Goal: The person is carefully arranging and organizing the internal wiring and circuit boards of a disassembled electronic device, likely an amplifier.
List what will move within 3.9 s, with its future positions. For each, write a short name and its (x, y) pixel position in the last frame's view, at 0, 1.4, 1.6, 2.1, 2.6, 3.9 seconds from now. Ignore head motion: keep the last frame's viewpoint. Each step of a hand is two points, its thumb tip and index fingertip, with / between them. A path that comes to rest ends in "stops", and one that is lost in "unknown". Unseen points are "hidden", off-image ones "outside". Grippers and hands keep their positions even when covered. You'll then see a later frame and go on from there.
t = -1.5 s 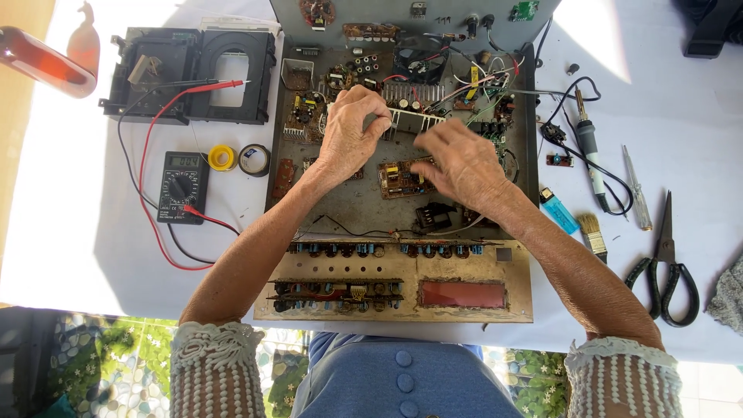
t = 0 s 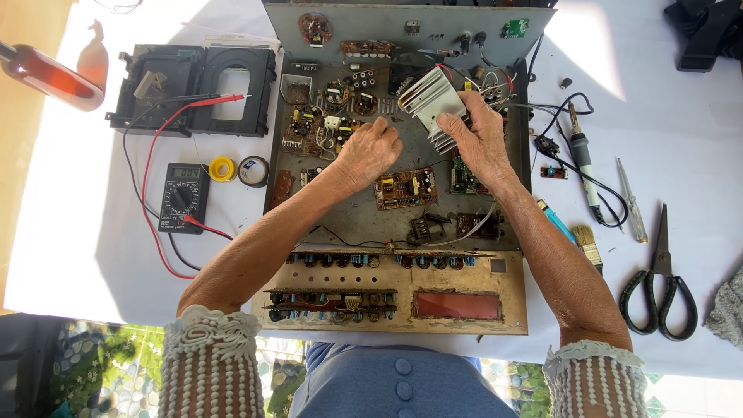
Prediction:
silver finned heatsink module: (432, 107) (406, 137) stops
left hand: (385, 142)/(387, 145) (372, 141)/(371, 141) (363, 142)/(363, 142) (371, 135)/(372, 136) stops
right hand: (429, 127)/(440, 100) (395, 144)/(402, 120) (403, 167)/(409, 130) (397, 205)/(395, 181) (395, 201)/(394, 179) (381, 202)/(385, 168)

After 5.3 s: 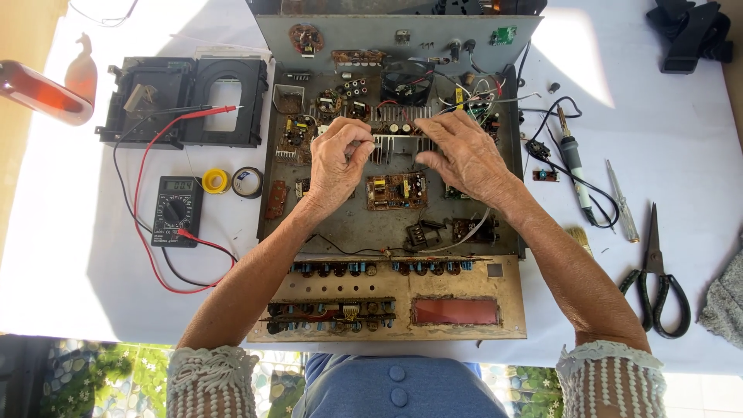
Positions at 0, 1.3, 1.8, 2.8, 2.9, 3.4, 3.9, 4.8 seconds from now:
brown circuit board with yellow parts: (396, 192) (396, 192) (396, 192) (396, 192) (396, 192) (394, 183) (393, 184) (412, 195)
right hand: (413, 157)/(416, 123) (415, 119)/(416, 95) (412, 153)/(408, 134) (405, 186)/(412, 165) (401, 207)/(413, 185) (401, 193)/(406, 178) (403, 193)/(403, 173) (414, 146)/(414, 131)

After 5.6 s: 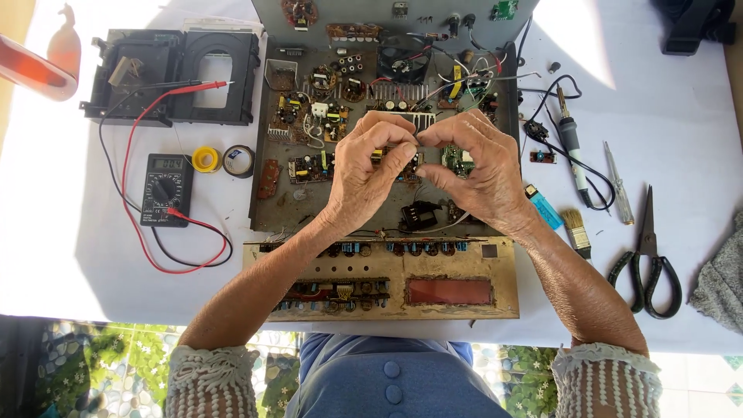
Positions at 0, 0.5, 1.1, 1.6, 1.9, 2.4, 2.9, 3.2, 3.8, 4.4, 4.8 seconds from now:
brown circuit board with yellow parts: (404, 166) (404, 166) (404, 166) (404, 166) (385, 157) (386, 162) (385, 163) (394, 161) stops
small translucent glue stick stub: (414, 142) hidden hidden (394, 137) (348, 144) hidden hidden hidden hidden hidden hidden
left hand: (411, 143)/(417, 145) (410, 148)/(402, 157) (421, 145)/(409, 160) (394, 129)/(388, 136) (344, 140)/(345, 140) (322, 143)/(324, 141) (198, 169)/(197, 159) (213, 183)/(214, 178) (229, 158)/(238, 154) (327, 275)/(328, 265) (366, 281)/(371, 264)
right hand: (412, 165)/(422, 137) (572, 114)/(539, 154) (534, 105)/(513, 113) (441, 163)/(430, 152) (393, 181)/(382, 155) (392, 179)/(381, 153) (392, 178)/(385, 157) (417, 181)/(413, 169) (465, 194)/(458, 179) (536, 158)/(557, 125) (537, 112)/(534, 96)

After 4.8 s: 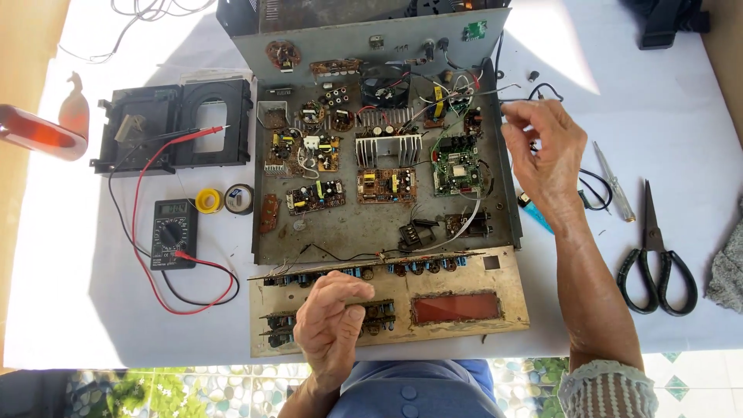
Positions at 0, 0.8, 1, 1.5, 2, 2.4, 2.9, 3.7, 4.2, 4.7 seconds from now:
left hand: (358, 307)/(361, 290) (325, 318)/(330, 309) (326, 316)/(331, 302) (361, 120)/(373, 97) (387, 86)/(387, 66) (384, 93)/(390, 57) (254, 154)/(251, 148) (226, 201)/(232, 204) (233, 195)/(234, 196) (271, 203)/(275, 197)
right hand: (510, 125)/(505, 111) (433, 72)/(428, 60) (447, 119)/(452, 81) (437, 89)/(443, 82) (453, 102)/(444, 99) (429, 95)/(440, 87) (384, 88)/(383, 67) (393, 87)/(388, 82) (443, 100)/(439, 96) (432, 162)/(426, 163)

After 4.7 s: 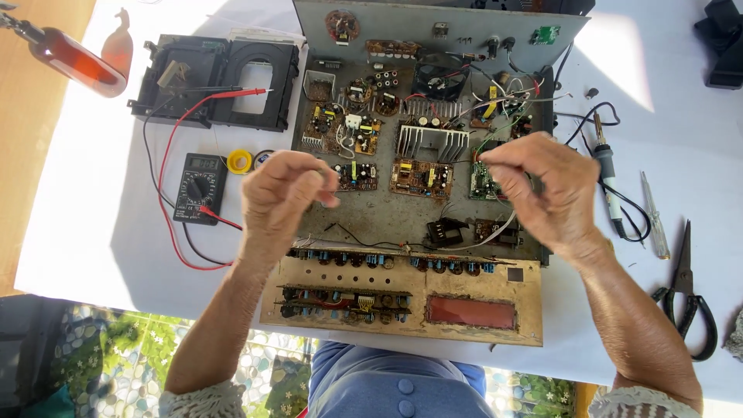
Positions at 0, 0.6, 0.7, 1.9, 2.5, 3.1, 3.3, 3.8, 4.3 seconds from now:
blue lighter: (571, 232) (571, 232) (571, 232) (571, 232) (571, 232) (564, 204) (514, 191) (464, 166) (455, 178)
small translucent glue stick stub: hidden (416, 237) (418, 236) (444, 235) (441, 216) (437, 193) (443, 175) (419, 133) (427, 141)
left hand: (319, 177)/(325, 172) (412, 239)/(415, 219) (421, 239)/(421, 233) (444, 241)/(446, 230) (419, 227)/(425, 222) (426, 195)/(435, 196) (434, 178)/(443, 179) (407, 133)/(419, 135) (415, 142)/(424, 141)
right hand: (493, 164)/(485, 165) (422, 236)/(426, 205) (419, 238)/(422, 223) (464, 247)/(458, 230) (572, 219)/(584, 208) (549, 199)/(553, 169) (501, 187)/(487, 158) (459, 162)/(443, 151) (456, 173)/(430, 188)

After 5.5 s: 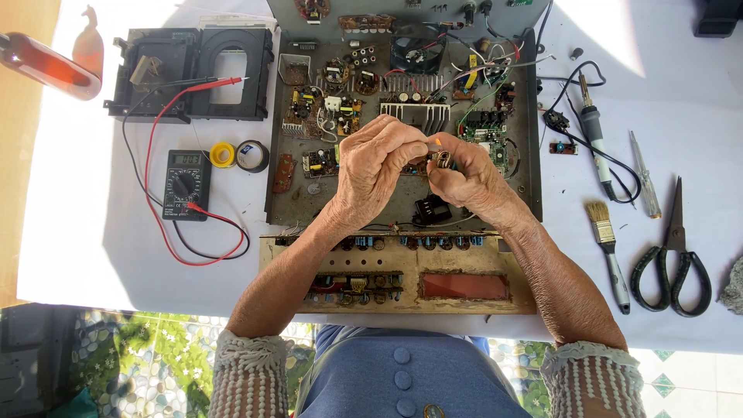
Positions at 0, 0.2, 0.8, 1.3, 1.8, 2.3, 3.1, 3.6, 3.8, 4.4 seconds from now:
blue lighter: (443, 164) (445, 163) (460, 153) (450, 161) (450, 158) (465, 145) hidden hidden hidden hidden
black cooling fan: (417, 50) (417, 50) (417, 50) (417, 50) (417, 50) (417, 50) (417, 50) (435, 24) (462, 5) (480, 18)
left hand: (418, 138)/(425, 136) (418, 140)/(425, 138) (415, 144)/(422, 144) (419, 148)/(426, 147) (416, 149)/(425, 133) (422, 150)/(425, 143) (356, 53)/(362, 56) (377, 47)/(383, 53) (395, 62)/(401, 66) (420, 71)/(423, 77)
right hand: (442, 178)/(420, 177) (429, 180)/(413, 149) (440, 168)/(424, 129) (430, 167)/(416, 123) (437, 162)/(425, 123) (455, 160)/(443, 124) (436, 61)/(448, 18) (441, 31)/outside (467, 13)/outside (482, 23)/(508, 1)

